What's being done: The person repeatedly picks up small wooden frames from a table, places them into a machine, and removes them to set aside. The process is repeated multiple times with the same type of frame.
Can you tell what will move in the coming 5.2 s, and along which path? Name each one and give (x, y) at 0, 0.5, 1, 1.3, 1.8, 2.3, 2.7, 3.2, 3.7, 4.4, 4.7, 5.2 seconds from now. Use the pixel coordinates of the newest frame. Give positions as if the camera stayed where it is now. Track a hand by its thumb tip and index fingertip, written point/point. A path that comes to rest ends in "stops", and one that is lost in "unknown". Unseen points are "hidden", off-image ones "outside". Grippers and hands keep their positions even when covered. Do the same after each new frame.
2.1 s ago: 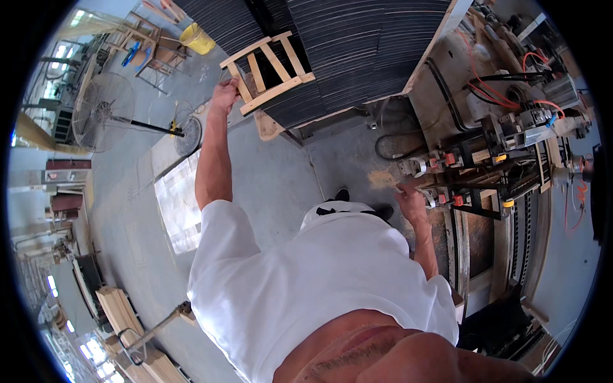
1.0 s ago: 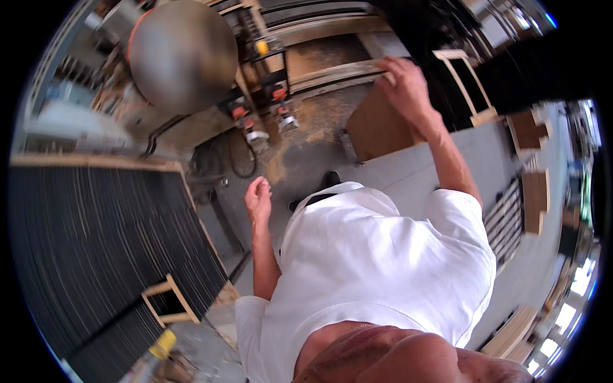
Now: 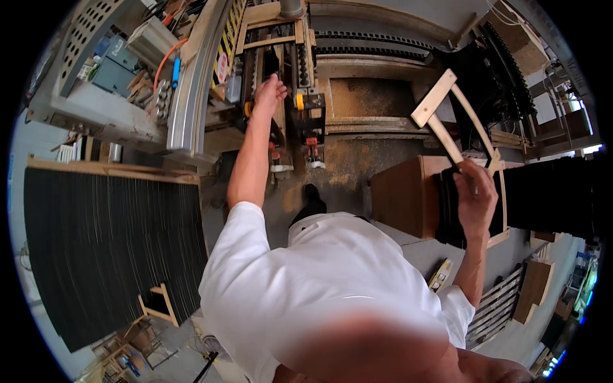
small wooden frame: (271, 34) (271, 42) (273, 115) (270, 145) (266, 167) (262, 183) (221, 242) (165, 321) (157, 296) (157, 307) stops
small wooden frame: (458, 124) (348, 58) (268, 49) (267, 39) (268, 35) (269, 33) (263, 35) (273, 36) stops
small wooden frame: (496, 206) (496, 206) (496, 206) (496, 206) (496, 206) (496, 206) (496, 206) (496, 206) (496, 206) (496, 206) (489, 202) (491, 151)
left hand: (274, 74)/(279, 79) (269, 50)/(273, 53) (272, 142)/(278, 142) (270, 173)/(278, 171) (270, 187)/(276, 189) (270, 200)/(274, 202) (235, 259)/(238, 255) (168, 337)/(169, 332) (156, 312)/(157, 311) (261, 217)/(261, 210) (293, 188)/(293, 184) (276, 96)/(279, 97)
right hand: (461, 176)/(464, 164) (365, 96)/(361, 88) (280, 66)/(272, 61) (277, 52)/(270, 51) (276, 46)/(269, 46) (277, 47)/(270, 45) (272, 40)/(269, 34) (265, 222)/(260, 218) (313, 215)/(311, 209) (421, 172)/(426, 157) (479, 214)/(485, 211) (486, 189)/(489, 177)

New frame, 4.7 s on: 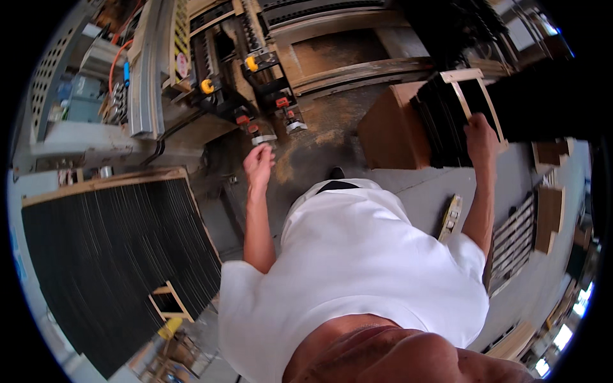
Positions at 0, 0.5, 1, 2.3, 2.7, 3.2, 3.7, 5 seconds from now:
small wooden frame: (213, 17) (213, 17) (212, 19) (231, 136) (228, 148) (192, 205) (183, 324) (164, 305)
small wooden frame: (474, 109) (449, 43) outside (206, 13) (207, 13) (200, 22) (158, 73) hidden
left hand: (268, 148)/(268, 144) (230, 67)/(234, 68) (215, 28)/(220, 30) (247, 160)/(252, 160) (247, 168)/(252, 170) (226, 224)/(228, 221) (199, 337)/(198, 332) (187, 296)/(178, 294)
right hand: (467, 126)/(473, 121) (462, 90)/(460, 76) (332, 26)/(323, 17) (222, 26)/(211, 28) (221, 26)/(212, 27) (219, 23)/(214, 21) (214, 179)/(206, 179) (308, 154)/(303, 148)

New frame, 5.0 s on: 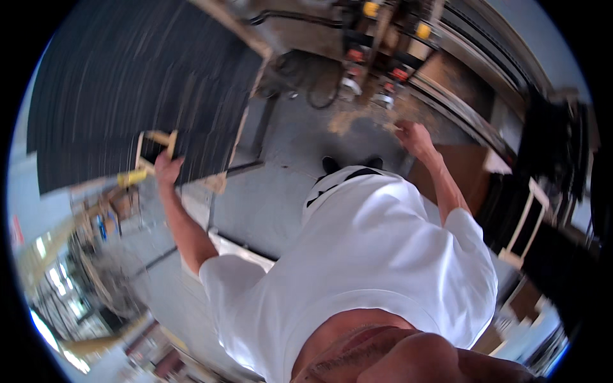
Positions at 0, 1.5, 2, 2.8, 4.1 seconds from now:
small wooden frame: hidden outside (404, 18) (367, 62) (174, 204)
small wooden frame: (524, 223) (508, 50) outside outside outside
left hand: (182, 158)/(175, 150) outside (374, 58)/(377, 62) (349, 92)/(350, 96) (172, 225)/(173, 219)
right hand: (398, 133)/(397, 125) (507, 75)/(506, 62) outside outside (321, 103)/(311, 100)

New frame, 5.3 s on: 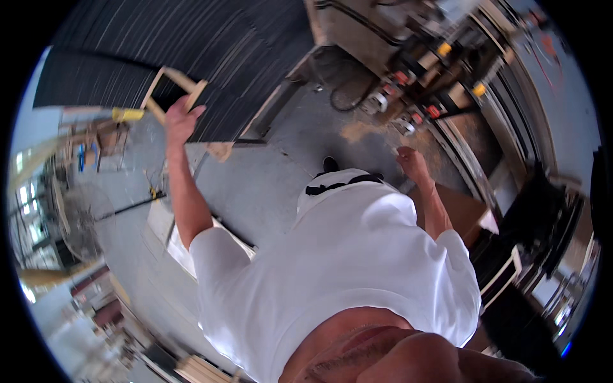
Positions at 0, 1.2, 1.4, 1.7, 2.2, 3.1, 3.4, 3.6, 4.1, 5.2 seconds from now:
small wooden frame: (493, 31) (493, 31) (488, 31) (484, 54) (454, 87) (397, 101) (385, 105) (361, 103) (200, 159) (171, 92)
small wooden frame with one dark rail: (500, 278) (505, 274) (535, 235) (534, 116) (489, 39) (492, 29) (492, 29) (498, 31) (495, 36) (495, 36)
left hand: (206, 103)/(200, 93) (483, 37)/(478, 40) (479, 30)/(477, 34) (468, 55)/(469, 58) (430, 99)/(429, 103) (382, 115)/(379, 118) (371, 122)/(367, 124) (343, 129)/(339, 127) (184, 188)/(187, 183) (196, 109)/(191, 94)
right hand: (399, 159)/(399, 151) (491, 280)/(496, 279) (517, 246)/(524, 242) (524, 134)/(528, 127) (483, 52)/(479, 42) (486, 41)/(482, 34) (487, 40)/(482, 33) (485, 38)/(484, 30) (375, 145)/(369, 137) (383, 176)/(384, 168)

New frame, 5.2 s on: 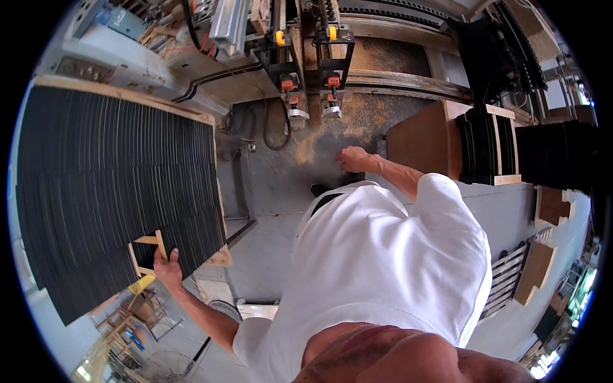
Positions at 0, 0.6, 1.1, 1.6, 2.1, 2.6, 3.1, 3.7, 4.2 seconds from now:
small wooden frame with one dark rail: outside outside outside outside outside (301, 56) (292, 105) (294, 121) (276, 127)
small wooden frame: (504, 145) (504, 145) (503, 144) (497, 103) outside outside outside stops
left hand: (175, 250)/(163, 244) (160, 239)/(144, 243) (296, 61)/(292, 60) outside (296, 2)/(300, 6) (297, 79)/(303, 79) (291, 125)/(295, 125) (296, 133)/(298, 138) (285, 146)/(285, 147)
right hand: (343, 168)/(338, 161) (412, 125)/(408, 111) (492, 154)/(498, 144) (493, 131)/(497, 119) (403, 18)/(398, 9) (308, 4)/(300, 1) outside stops

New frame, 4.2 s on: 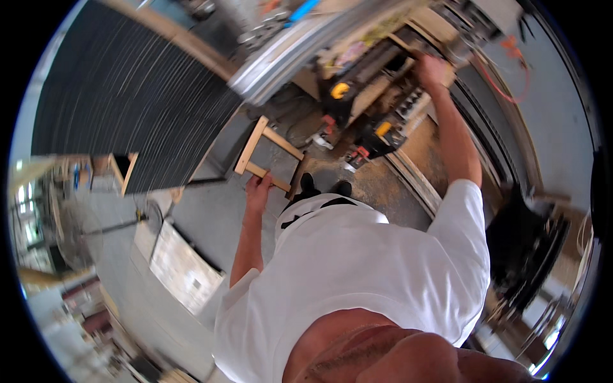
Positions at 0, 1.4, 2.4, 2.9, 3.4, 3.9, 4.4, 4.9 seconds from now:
small wooden frame with one dark rail: (272, 158) (116, 166) stops
small wooden frame: (421, 43) (422, 51) (422, 51) (422, 51) (414, 58) (337, 125) (301, 149) (290, 155)
small wooden frame: (424, 323) (424, 323) (413, 323) (428, 322) (459, 194) (403, 61) (420, 45) (415, 42)
left hand: (268, 174)/(269, 173) (136, 172)/(128, 163) (306, 147)/(322, 145) (397, 66)/(403, 78) (405, 62)/(405, 65) (322, 139)/(327, 142) (292, 161)/(295, 164) (287, 166)/(287, 168)
right hand: (419, 61)/(414, 53) (299, 210)/(300, 199) (397, 322)/(404, 325) (410, 326)/(417, 326) (435, 220)/(443, 215) (399, 82)/(397, 72) (412, 61)/(409, 54) (410, 58)/(408, 52)

